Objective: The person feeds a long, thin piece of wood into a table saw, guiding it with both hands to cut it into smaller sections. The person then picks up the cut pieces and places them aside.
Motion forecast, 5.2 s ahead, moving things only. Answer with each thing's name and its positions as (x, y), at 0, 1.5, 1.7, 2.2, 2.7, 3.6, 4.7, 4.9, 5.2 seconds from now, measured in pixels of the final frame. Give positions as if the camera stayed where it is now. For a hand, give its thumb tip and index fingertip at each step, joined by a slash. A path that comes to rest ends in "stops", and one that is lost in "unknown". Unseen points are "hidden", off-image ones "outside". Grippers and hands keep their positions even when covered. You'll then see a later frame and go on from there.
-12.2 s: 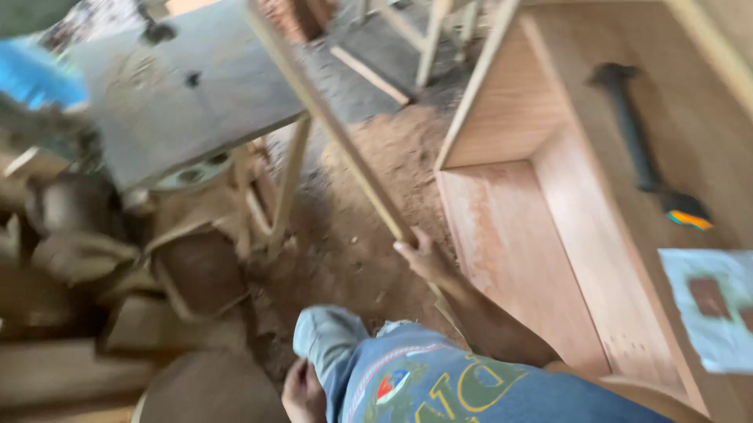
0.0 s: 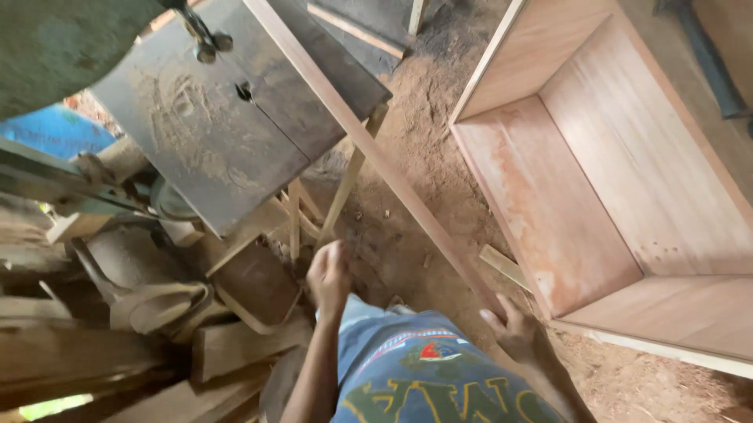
long thin wooden strip: (371, 147) (364, 210) (361, 203) (355, 194) (350, 188) (349, 183) (358, 197) stops
left hand: (331, 246)/(339, 241) (324, 160)/(299, 136) (321, 156)/(290, 130) (318, 147)/(285, 124) stops
right hand: (485, 311)/(496, 292) (494, 357)/(500, 333) (488, 348)/(494, 323) (488, 342)/(493, 315) stops

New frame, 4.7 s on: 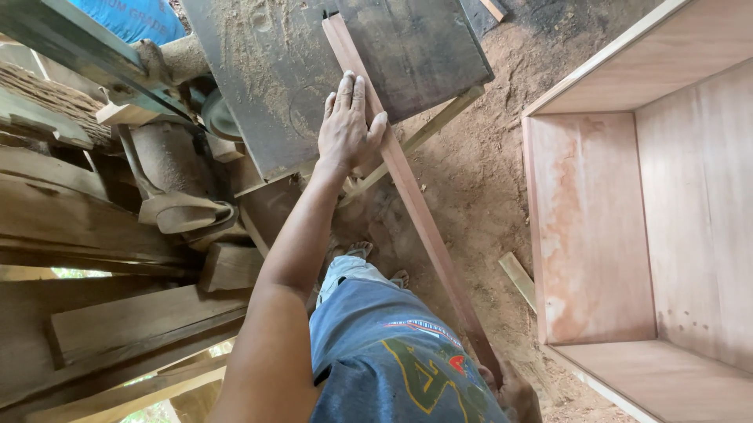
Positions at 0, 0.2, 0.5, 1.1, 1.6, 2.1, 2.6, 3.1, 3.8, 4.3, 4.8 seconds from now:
long thin wooden strip: (407, 186) (407, 185) (406, 183) (404, 182) (403, 178) (400, 177) (402, 175) stops
right hand: (484, 368)/(496, 346) (483, 369)/(496, 344) (484, 368)/(498, 344) (482, 367)/(494, 343) (481, 363)/(495, 340) (476, 365)/(488, 342) (477, 360)/(490, 337) (474, 358)/(487, 335) (471, 357)/(484, 338) (467, 355)/(480, 337) (466, 350)/(481, 335)

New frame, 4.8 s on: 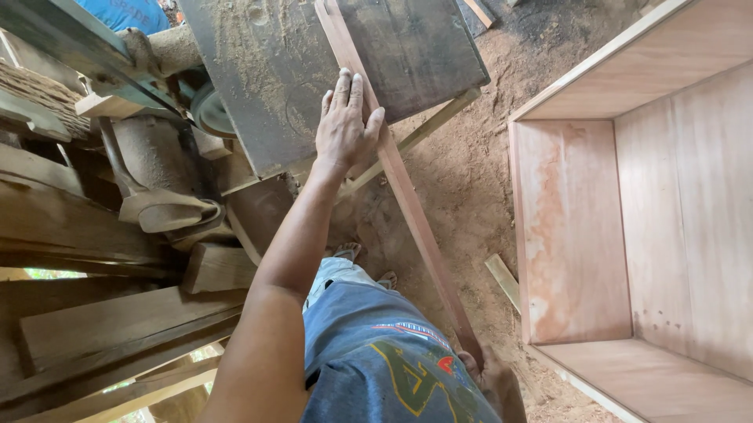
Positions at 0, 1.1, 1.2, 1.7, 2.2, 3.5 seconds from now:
long thin wooden strip: (395, 172) (394, 168) (393, 168) (391, 162) (390, 163) (389, 156)

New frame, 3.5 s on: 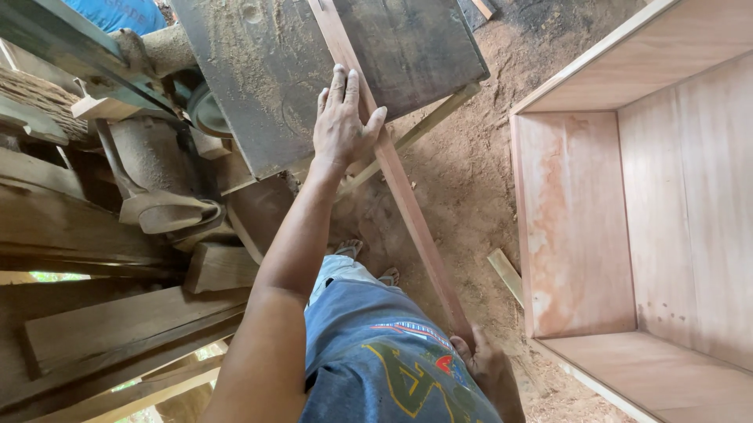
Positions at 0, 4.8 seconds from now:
right hand: (453, 338)/(470, 321) (495, 393)/(487, 392)

